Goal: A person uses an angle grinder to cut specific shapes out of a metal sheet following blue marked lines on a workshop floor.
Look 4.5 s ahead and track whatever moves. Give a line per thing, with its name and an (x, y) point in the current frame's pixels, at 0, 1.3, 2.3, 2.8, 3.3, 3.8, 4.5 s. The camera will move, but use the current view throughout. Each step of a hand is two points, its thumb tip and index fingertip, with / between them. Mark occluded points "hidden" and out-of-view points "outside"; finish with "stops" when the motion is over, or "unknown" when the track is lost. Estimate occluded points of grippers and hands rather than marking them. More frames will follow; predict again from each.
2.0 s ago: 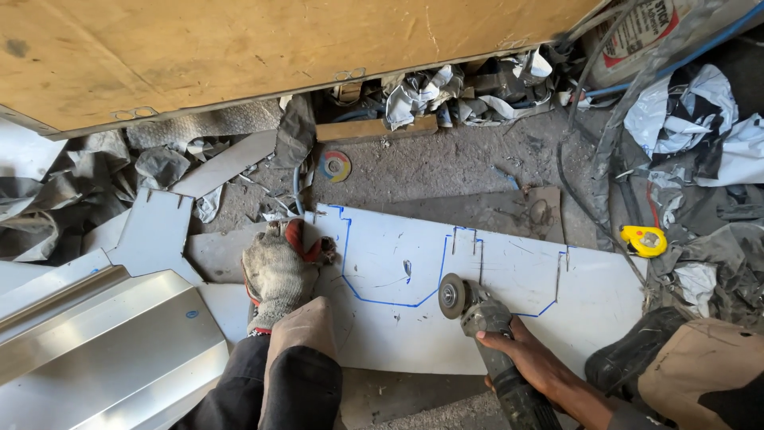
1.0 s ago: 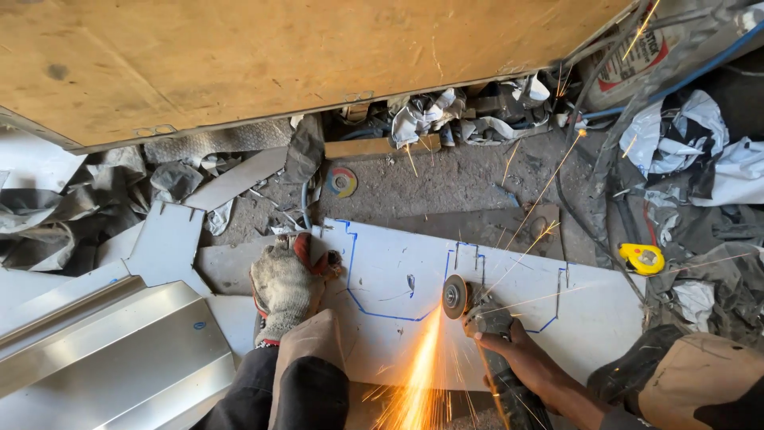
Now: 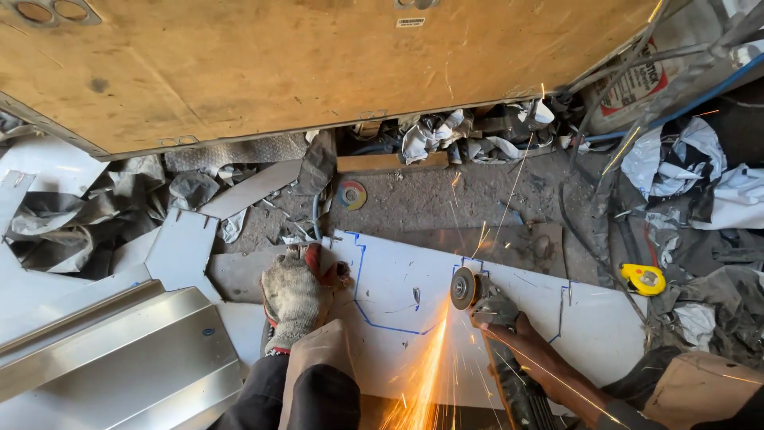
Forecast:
angle grinder: (504, 340) (499, 361) (502, 334) (499, 333) (499, 329) (500, 332) (507, 371)
right hand: (485, 326)/(491, 319) (483, 358)/(488, 343) (489, 323)/(500, 316) (486, 321)/(503, 318) (487, 319)/(502, 313) (489, 321)/(505, 317) (500, 363)/(501, 345)

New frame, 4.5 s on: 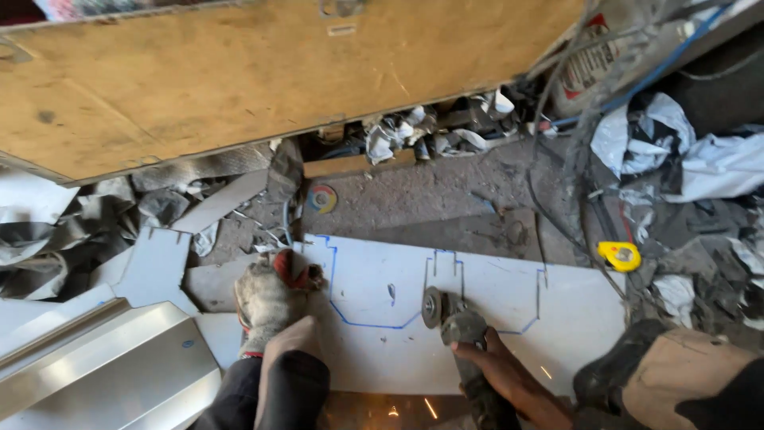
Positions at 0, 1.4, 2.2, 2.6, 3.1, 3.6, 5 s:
angle grinder: (470, 352) (686, 278) (544, 327) (509, 331) (498, 324) (495, 321) (486, 283)
metal sheet with blue marked lines: (374, 320) (364, 287) (453, 289) (438, 304) (429, 300) (427, 300) (418, 294)
left hand: (302, 279)/(286, 261) (296, 222)/(289, 230) (408, 264)/(408, 256) (413, 279)/(412, 267) (411, 279)/(413, 265) (410, 280)/(411, 269) (406, 278)/(405, 271)
right hand: (461, 344)/(466, 328) (677, 248)/(661, 228) (542, 316)/(533, 295) (497, 322)/(500, 303) (485, 316)/(494, 297) (481, 311)/(494, 297) (470, 267)/(483, 266)

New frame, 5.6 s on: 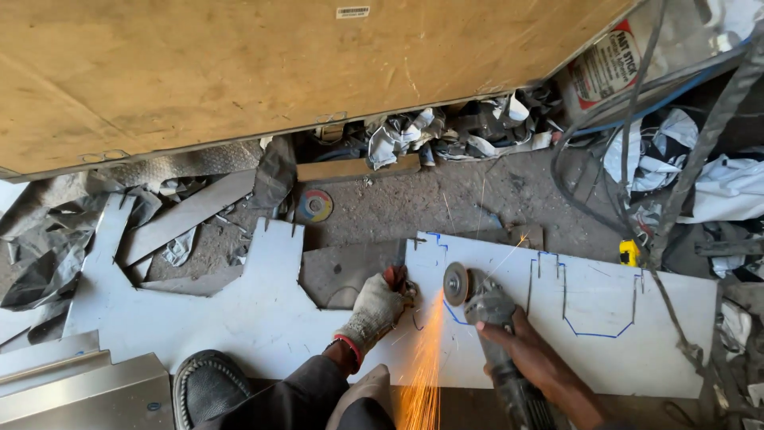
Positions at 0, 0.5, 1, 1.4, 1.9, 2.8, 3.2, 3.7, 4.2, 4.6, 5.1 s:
angle grinder: (499, 340) (497, 338) (496, 324) (497, 325) (496, 324) (496, 317) (498, 318) (498, 315) (492, 305) stops
right hand: (483, 325)/(490, 308) (484, 333)/(492, 319) (483, 314)/(493, 306) (480, 307)/(499, 291) (477, 303)/(498, 288) (479, 299)/(499, 287) (482, 294)/(493, 279) (480, 291)/(488, 277) (471, 282)/(477, 277) (477, 282)/(486, 270) (476, 285)/(485, 277)

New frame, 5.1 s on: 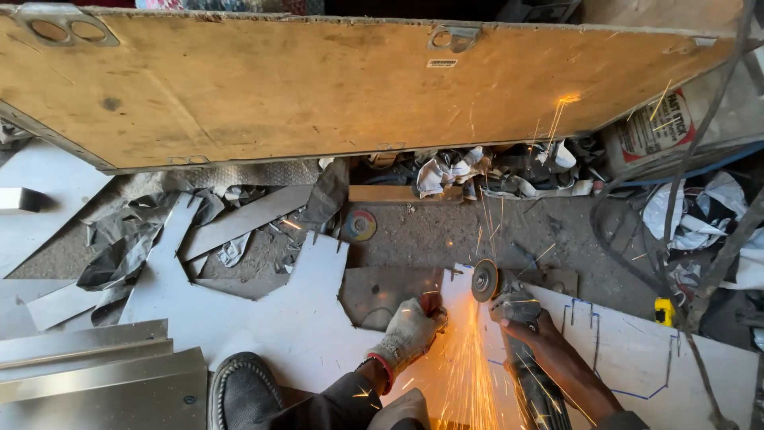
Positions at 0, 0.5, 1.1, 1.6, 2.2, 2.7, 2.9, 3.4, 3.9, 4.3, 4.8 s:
angle grinder: (522, 342) (520, 337) (521, 336) (523, 336) (538, 350) (701, 411) outside outside outside outside outside
metal sheet with blue marked lines: (454, 354) (455, 351) (455, 348) (457, 348) (458, 358) (456, 358) (476, 362) (552, 383) (574, 416) outside outside
left hand: (441, 319)/(443, 317) (437, 319)/(447, 313) (439, 317)/(447, 310) (441, 315)/(445, 315) (446, 318)/(446, 308) (453, 298)/(446, 288) (471, 300)/(466, 294) (492, 327)/(490, 332) (571, 329)/(545, 343) outside outside/(651, 413)
right hand: (506, 323)/(513, 316) (508, 319)/(514, 320) (507, 317)/(522, 307) (508, 314)/(527, 309) (532, 329)/(541, 323) (701, 391)/(675, 359) outside outside outside outside outside

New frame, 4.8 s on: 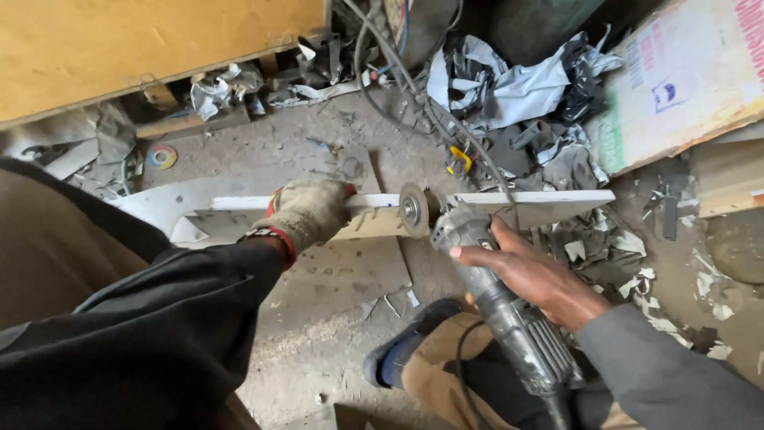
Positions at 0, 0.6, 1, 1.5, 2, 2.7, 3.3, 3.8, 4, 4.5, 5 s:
angle grinder: (495, 293) (484, 287) (487, 284) (486, 283) (476, 270) (470, 259) (480, 251) (498, 248) (502, 250) (517, 230) (531, 218)
metal sheet with blue marked lines: (364, 215) (365, 211) (368, 212) (368, 215) (369, 210) (373, 209) (376, 211) (373, 209) (372, 207) (332, 201) (356, 206)
left hand: (351, 213)/(348, 205) (357, 207)/(345, 204) (359, 207)/(347, 210) (359, 211)/(346, 207) (339, 207)/(352, 204) (349, 205)/(355, 200) (349, 207)/(359, 202) (349, 203)/(356, 202) (351, 199)/(357, 198) (310, 192)/(309, 184) (349, 206)/(347, 193)
right hand: (454, 249)/(497, 224) (442, 254)/(484, 234) (444, 246)/(487, 230) (444, 243)/(490, 230) (445, 236)/(463, 233) (445, 231)/(458, 227) (456, 219)/(465, 218) (479, 207)/(483, 204) (480, 206)/(487, 204) (492, 183)/(520, 181) (506, 160)/(525, 163)

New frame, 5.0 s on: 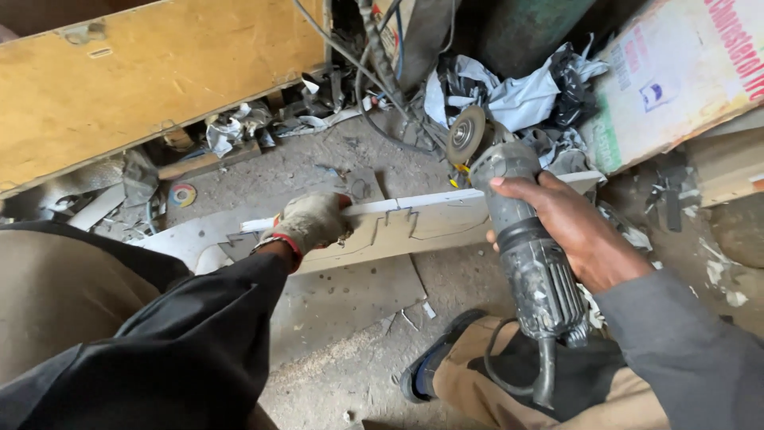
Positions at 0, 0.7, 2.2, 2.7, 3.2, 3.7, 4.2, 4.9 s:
angle grinder: (525, 233) (729, 147) (519, 90) (504, 138) (489, 135) (478, 154) (478, 233) (303, 318)
metal sheet with blue marked lines: (362, 231) (420, 71) outside hidden hidden (128, 90) outside (116, 16)
left hand: (355, 231)/(352, 218) (334, 101)/(335, 76) unknown
right hand: (494, 182)/(516, 181) outside/(720, 98) (539, 53)/(511, 99) (505, 86)/(481, 102) (490, 75)/(467, 87) (460, 103)/(445, 123) (472, 158)/(449, 143) (263, 310)/(275, 238)

